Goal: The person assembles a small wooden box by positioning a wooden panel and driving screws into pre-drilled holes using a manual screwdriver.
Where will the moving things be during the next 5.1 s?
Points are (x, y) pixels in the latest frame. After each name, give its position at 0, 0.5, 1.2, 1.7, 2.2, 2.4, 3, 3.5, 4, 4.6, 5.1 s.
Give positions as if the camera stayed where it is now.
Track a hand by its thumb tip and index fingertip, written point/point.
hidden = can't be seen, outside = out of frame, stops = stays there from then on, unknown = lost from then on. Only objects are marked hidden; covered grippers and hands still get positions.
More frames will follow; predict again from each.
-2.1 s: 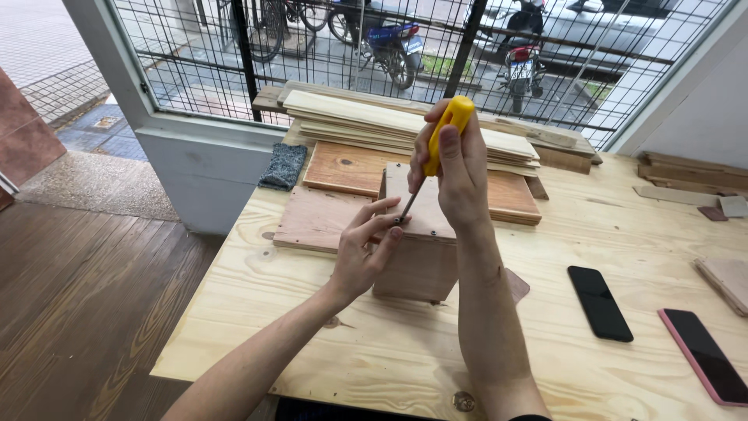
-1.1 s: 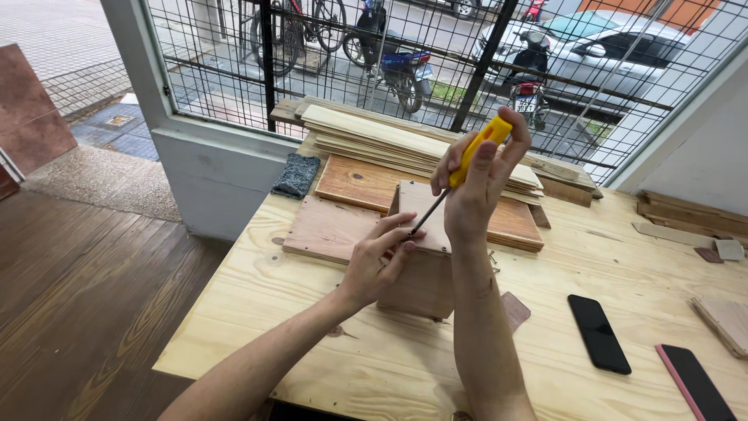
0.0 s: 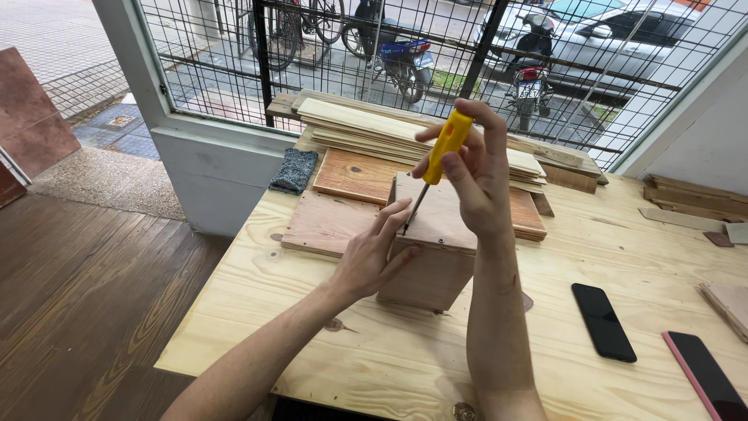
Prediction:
yellow-handled screwdriver: (436, 167) (439, 181) (456, 189) stops
small metal screw: (404, 230) (416, 244) (421, 254) stops
left hand: (418, 250)/(416, 213) (436, 267)/(419, 225) (430, 273)/(430, 225) stops
right hand: (447, 153)/(463, 103) (435, 171)/(467, 115) (463, 171)/(490, 128) (462, 163)/(489, 122) (466, 158)/(484, 120) (459, 166)/(489, 124) (453, 163)/(481, 123) (472, 164)/(478, 131) (457, 160)/(480, 125) (455, 164)/(476, 125) (476, 157)/(481, 123)

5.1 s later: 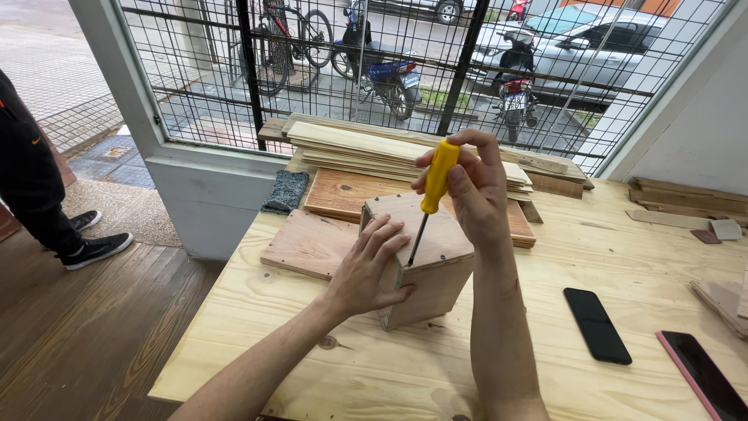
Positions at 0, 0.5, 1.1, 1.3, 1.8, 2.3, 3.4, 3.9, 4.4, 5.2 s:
right hand: (452, 171)/(454, 139) (442, 178)/(455, 142) (444, 175)/(451, 143) (443, 173)/(447, 140) (446, 172)/(457, 139) (446, 178)/(461, 141) (445, 174)/(450, 139) (442, 178)/(450, 139) (437, 175)/(444, 139) (457, 174)/(453, 147)

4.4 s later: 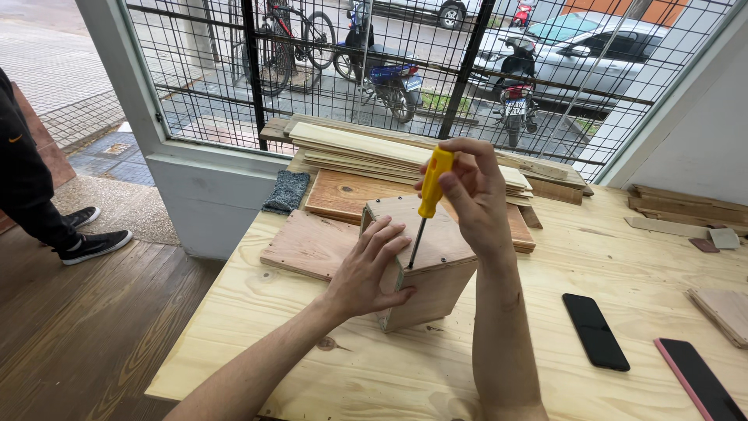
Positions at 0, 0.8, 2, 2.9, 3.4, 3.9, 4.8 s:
left hand: (417, 290)/(412, 238) (416, 290)/(411, 239) (417, 290)/(412, 238) (417, 291)/(412, 239) (414, 290)/(402, 245) (414, 286)/(409, 253) (419, 289)/(413, 249)
right hand: (439, 178)/(447, 143) (459, 177)/(456, 150) (437, 175)/(449, 146) (422, 196)/(437, 153) (412, 192)/(432, 154) (438, 192)/(447, 157) (436, 183)/(433, 152)

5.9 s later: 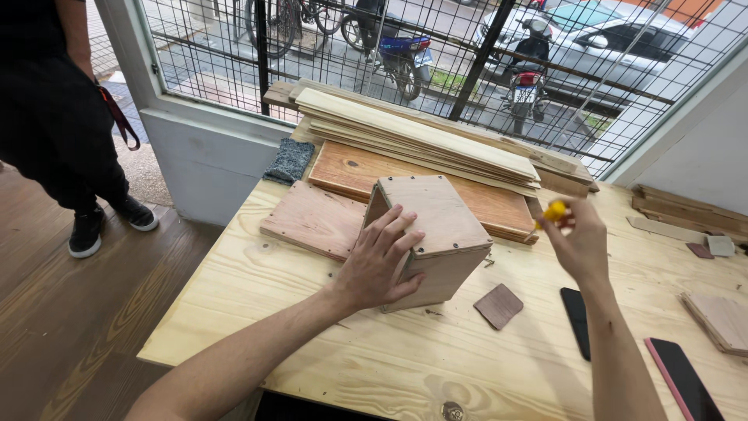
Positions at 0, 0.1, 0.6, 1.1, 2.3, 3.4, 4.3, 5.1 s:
yellow-handled screwdriver: (547, 218) (539, 246) (532, 280) (542, 284) stops
small wooden box: (425, 242) (426, 243) (429, 244) (431, 244) (434, 270) (445, 272) (446, 273) (431, 273)
square plywood panel with drilled holes: (313, 220) (313, 220) (313, 220) (313, 220) (328, 226) (330, 230) (313, 259) (372, 209)
left hand: (425, 273)/(424, 232) (426, 273)/(426, 230) (426, 275)/(426, 232) (427, 275)/(426, 234) (339, 228)/(300, 195) (364, 237)/(350, 204) (331, 276)/(318, 218) (346, 188)/(344, 172)
right hand: (538, 219)/(553, 205) (536, 241)/(555, 226) (531, 293)/(536, 282) (459, 288)/(455, 271) (456, 302)/(459, 287) (470, 308)/(479, 290) (473, 307)/(474, 292) (500, 302)/(481, 253)

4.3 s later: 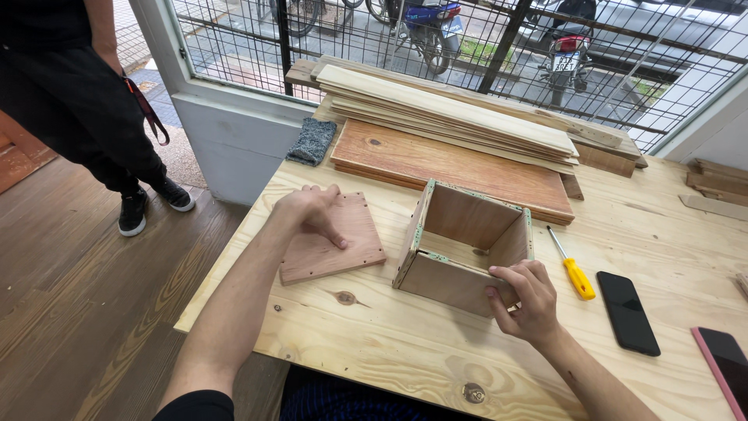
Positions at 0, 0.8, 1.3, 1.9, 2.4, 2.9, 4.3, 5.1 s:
small wooden box: (464, 250) (446, 251) (441, 256) (443, 258) (432, 261) (432, 247) (443, 241) (439, 244)
square plywood panel with drilled holes: (330, 236) (386, 186) (439, 206) (438, 217) (444, 214) (441, 212) (451, 208) (450, 208)
left hand: (347, 253)/(335, 195) (360, 164)/(359, 148) (404, 195)/(370, 157) (412, 221)/(393, 180) (417, 259)/(419, 195) (400, 242)/(404, 185) (397, 254)/(408, 189) (414, 257)/(418, 206)
right hand: (492, 286)/(493, 270) (519, 281)/(502, 230) (493, 284)/(518, 224) (509, 269)/(520, 208) (468, 289)/(511, 222) (467, 271)/(506, 232) (489, 282)/(507, 234) (523, 248)/(521, 217)

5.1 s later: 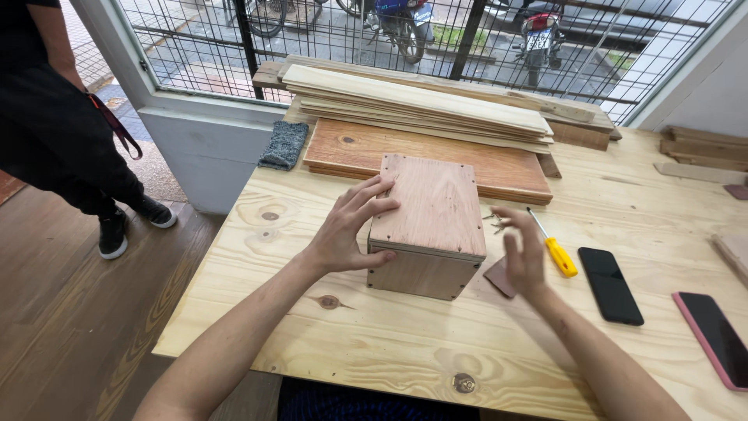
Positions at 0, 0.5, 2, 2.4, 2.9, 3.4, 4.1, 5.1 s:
yellow-handled screwdriver: (552, 244) (552, 244) (552, 244) (552, 244) (552, 244) (569, 214) (560, 198) (502, 174)
small metal screw: hidden (498, 226) (458, 247) stops
left hand: (398, 255)/(397, 204) (400, 257)/(400, 203) (396, 258)/(396, 205) (398, 258)/(396, 205) (399, 257)/(398, 205) (399, 257)/(397, 205) (383, 247)/(396, 205) (432, 283)/(429, 242)
right hand: (506, 234)/(503, 203) (500, 238)/(498, 232) (463, 250)/(457, 246) (465, 252)/(460, 253) (541, 225)/(553, 207) (569, 223)/(564, 222) (554, 184)/(547, 155) (475, 182)/(474, 160)

